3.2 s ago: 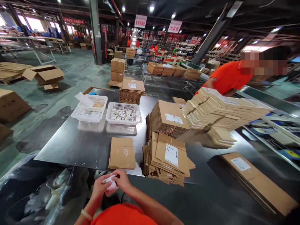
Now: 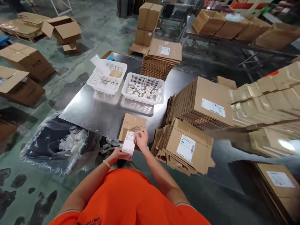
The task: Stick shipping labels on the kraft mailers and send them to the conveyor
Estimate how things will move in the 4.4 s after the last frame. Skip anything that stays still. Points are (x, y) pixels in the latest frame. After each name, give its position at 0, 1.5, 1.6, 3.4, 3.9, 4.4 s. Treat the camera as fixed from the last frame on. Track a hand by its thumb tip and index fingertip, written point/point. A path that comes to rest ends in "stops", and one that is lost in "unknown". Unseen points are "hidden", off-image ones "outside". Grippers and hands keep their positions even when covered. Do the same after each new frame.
flat kraft mailer: hidden (134, 130) (134, 130) (132, 130) (161, 123) (191, 145)
strip of white shipping labels: (128, 144) (126, 149) (127, 147) (118, 150) (123, 149) (124, 147)
left hand: (130, 155)/(129, 153) (128, 150)/(128, 140) (128, 148)/(128, 138) (119, 144)/(119, 139) (125, 143)/(126, 142) (128, 139)/(126, 134)
right hand: (134, 134)/(134, 136) (188, 144)/(195, 140) (160, 148)/(163, 142) (142, 134)/(145, 129) (175, 135)/(180, 129) (125, 151)/(127, 151)

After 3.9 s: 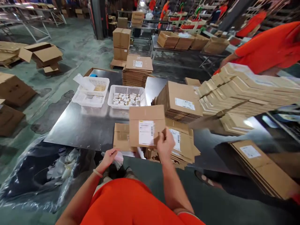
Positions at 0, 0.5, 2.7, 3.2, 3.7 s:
flat kraft mailer: (147, 126) (175, 140) (175, 140) hidden hidden
flat kraft mailer: (122, 136) (122, 136) (128, 130) (175, 140) (175, 140)
strip of white shipping labels: (118, 159) (118, 156) (112, 160) (119, 157) (118, 167)
left hand: (119, 153)/(119, 152) (120, 147)/(118, 142) (115, 151)/(116, 147) (120, 159)/(119, 146) (120, 160)/(117, 153)
right hand: (161, 134)/(164, 128) (119, 160)/(122, 160) (140, 135)/(143, 130) (128, 164)/(129, 158) unknown

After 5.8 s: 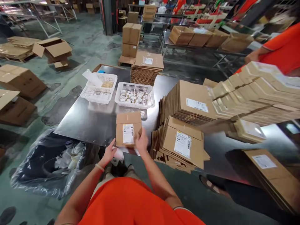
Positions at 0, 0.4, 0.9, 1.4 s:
flat kraft mailer: (128, 129) (185, 139) stops
strip of white shipping labels: hidden (122, 153) (125, 161) (126, 158)
right hand: (140, 134)/(143, 128) (168, 144)/(175, 139) (126, 149)/(130, 146) (130, 146)/(130, 148)

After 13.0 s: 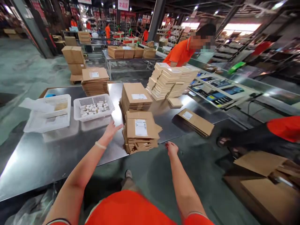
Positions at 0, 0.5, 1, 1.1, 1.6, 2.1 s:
loose stack of labeled kraft mailers: (141, 132) (142, 130) (135, 135) (134, 135) (130, 133) (107, 136)
left hand: (123, 124)/(116, 121) (140, 126)/(136, 120) (127, 133)/(122, 127) (126, 133)/(122, 127) (116, 132)/(114, 128) (90, 139)/(88, 134)
right hand: (166, 139)/(168, 142) (151, 135)/(149, 138) (146, 149)/(144, 149) (146, 151)/(144, 151) (144, 152)/(143, 148) (119, 139)/(123, 128)

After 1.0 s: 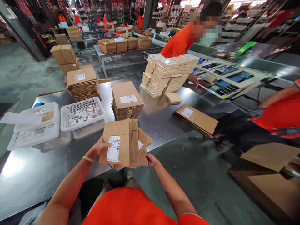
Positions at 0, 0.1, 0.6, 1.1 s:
loose stack of labeled kraft mailers: (125, 144) (124, 145) (117, 144) (92, 150)
left hand: (114, 145)/(111, 136) (113, 145)/(111, 136) (101, 145)/(102, 138) (73, 156)/(76, 146)
right hand: (141, 155)/(139, 155) (140, 157)/(138, 158) (137, 162)/(136, 156) (108, 150)/(113, 135)

